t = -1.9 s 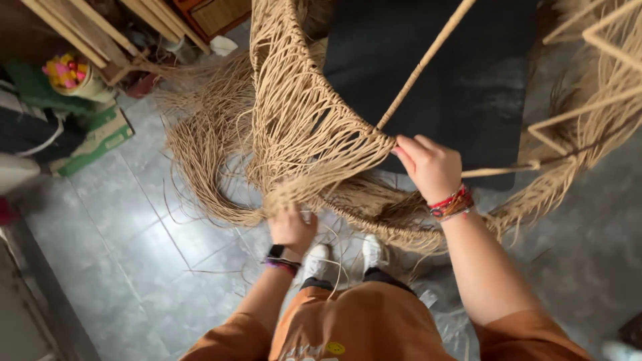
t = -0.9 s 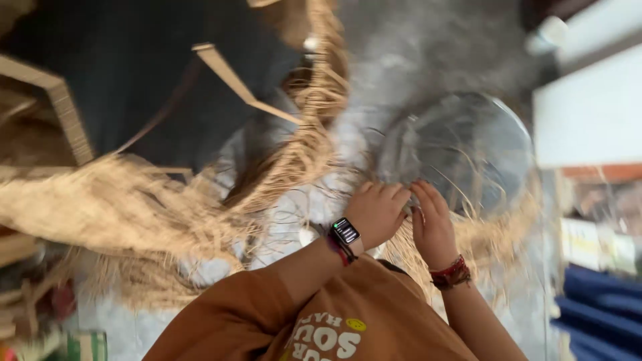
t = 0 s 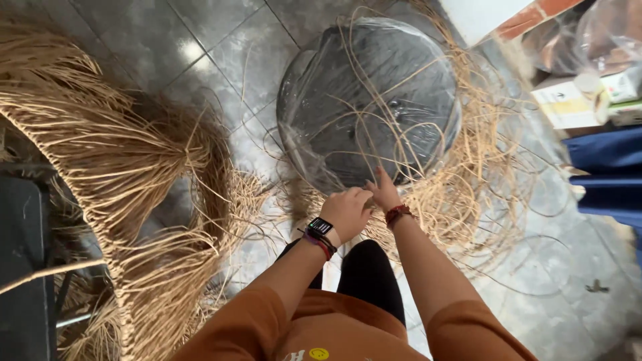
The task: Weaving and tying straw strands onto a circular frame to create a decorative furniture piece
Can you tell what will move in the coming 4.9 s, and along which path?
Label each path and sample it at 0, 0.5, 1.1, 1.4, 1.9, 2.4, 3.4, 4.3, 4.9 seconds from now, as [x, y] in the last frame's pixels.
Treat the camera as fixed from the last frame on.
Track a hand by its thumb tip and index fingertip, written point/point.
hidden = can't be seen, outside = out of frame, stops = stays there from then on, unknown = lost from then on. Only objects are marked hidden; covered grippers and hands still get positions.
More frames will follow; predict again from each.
long tan straw strand: hidden [426, 242] outside outside outside outside outside outside outside
left hand: [369, 211]/[370, 196] [401, 222]/[421, 257] outside outside outside outside outside outside outside
right hand: [368, 180]/[377, 165] [416, 264]/[402, 279] [503, 357]/[469, 334] outside outside outside outside outside outside

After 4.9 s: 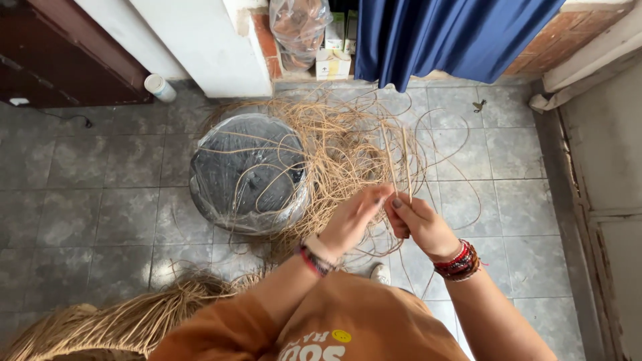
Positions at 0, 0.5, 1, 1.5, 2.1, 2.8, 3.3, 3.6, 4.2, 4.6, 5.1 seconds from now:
long tan straw strand: [399, 189] [393, 196] [403, 198] [349, 166] [326, 287] outside outside outside outside outside outside
left hand: [381, 202]/[390, 193] [374, 166]/[396, 178] [369, 195]/[358, 191] [290, 224]/[280, 220] [351, 334]/[309, 351] outside outside outside outside outside outside
right hand: [395, 200]/[388, 217] [401, 215]/[398, 231] [447, 206]/[448, 217] [427, 136]/[441, 144] [335, 241]/[334, 239] outside outside outside outside outside outside

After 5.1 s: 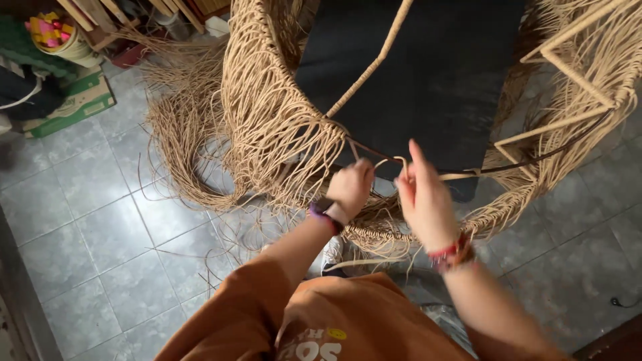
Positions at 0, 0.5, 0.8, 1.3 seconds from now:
long tan straw strand: [386, 160] [401, 172] [410, 178] [382, 189]
left hand: [377, 177]/[372, 175] [395, 193]/[398, 187] [399, 180]/[400, 173] [378, 226]/[370, 240]
right hand: [404, 180]/[408, 145] [404, 204]/[404, 199] [415, 195]/[411, 190] [388, 200]/[386, 198]

